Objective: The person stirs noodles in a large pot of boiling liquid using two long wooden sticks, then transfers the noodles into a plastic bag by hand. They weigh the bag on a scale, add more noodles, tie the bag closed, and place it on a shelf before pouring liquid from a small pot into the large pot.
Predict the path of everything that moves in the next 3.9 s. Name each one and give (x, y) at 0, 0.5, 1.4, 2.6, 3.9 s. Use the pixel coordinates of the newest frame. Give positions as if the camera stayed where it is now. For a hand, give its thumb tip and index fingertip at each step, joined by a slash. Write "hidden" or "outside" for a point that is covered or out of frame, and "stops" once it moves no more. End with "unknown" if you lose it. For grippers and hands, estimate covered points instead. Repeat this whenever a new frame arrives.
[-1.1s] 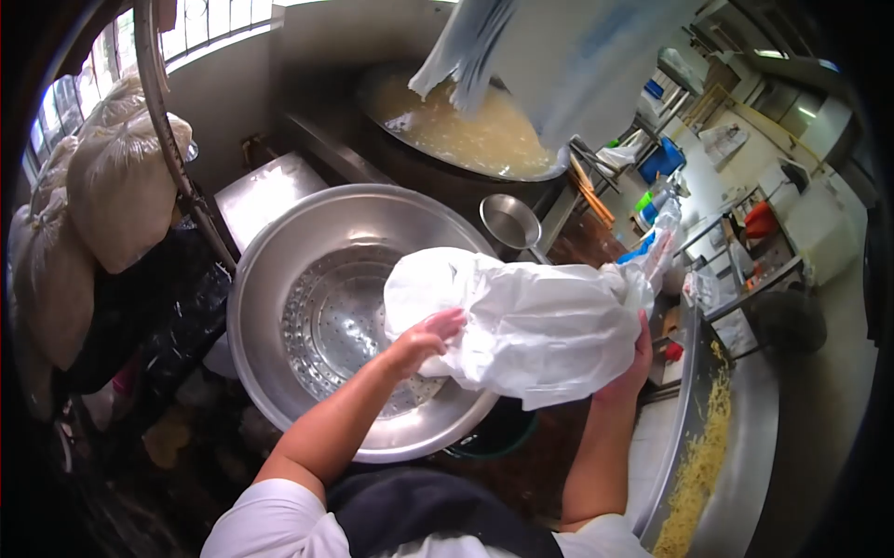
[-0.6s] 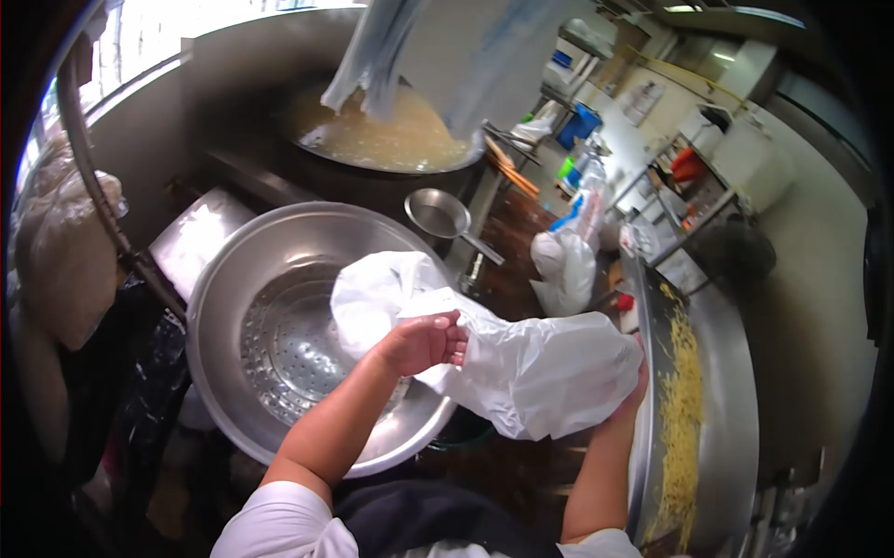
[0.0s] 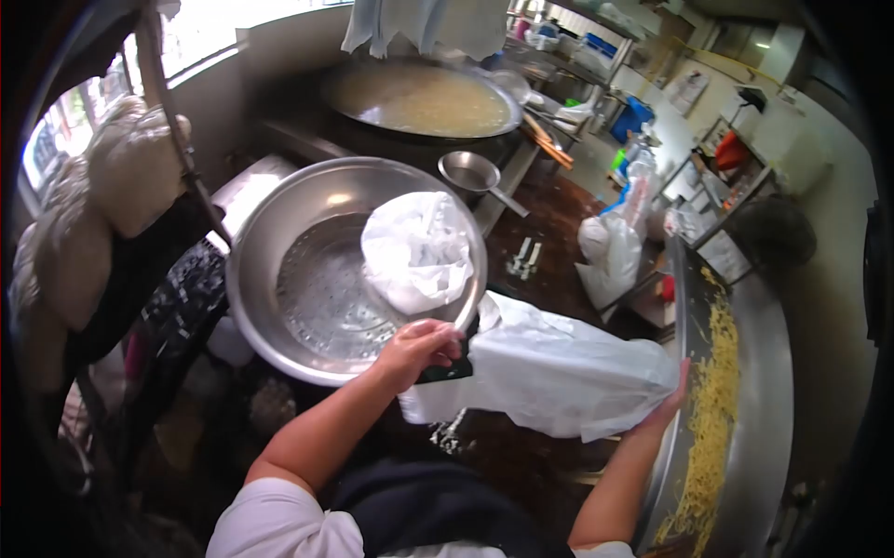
white plastic bag: (566, 371) (617, 424) (486, 398) (370, 311) (370, 311)
left hand: (443, 328)/(449, 333) (285, 445)/(272, 435) (250, 415)/(248, 416) (601, 404)/(598, 393) (530, 165)/(518, 174)
right hand: (689, 359)/(654, 345) (707, 403)/(682, 391) (571, 281)/(533, 271) (630, 406)/(623, 410) (581, 195)/(578, 202)

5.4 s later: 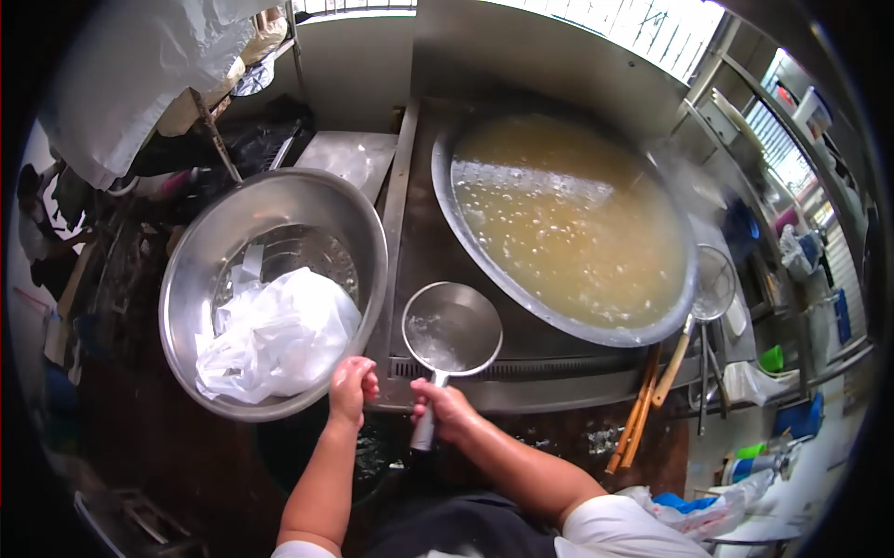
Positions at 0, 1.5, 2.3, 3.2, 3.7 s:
small steel pot with handle: (451, 329) (369, 305) (324, 466) (411, 425) (447, 334)
left hand: (364, 359)/(370, 364) (410, 415)/(435, 391) (346, 484)/(346, 490) (417, 516)/(405, 492) (458, 396)/(448, 393)
right hand: (416, 381)/(418, 388) (420, 401)/(411, 378) (501, 496)/(503, 485) (475, 372)/(454, 375) (590, 398)/(600, 381)

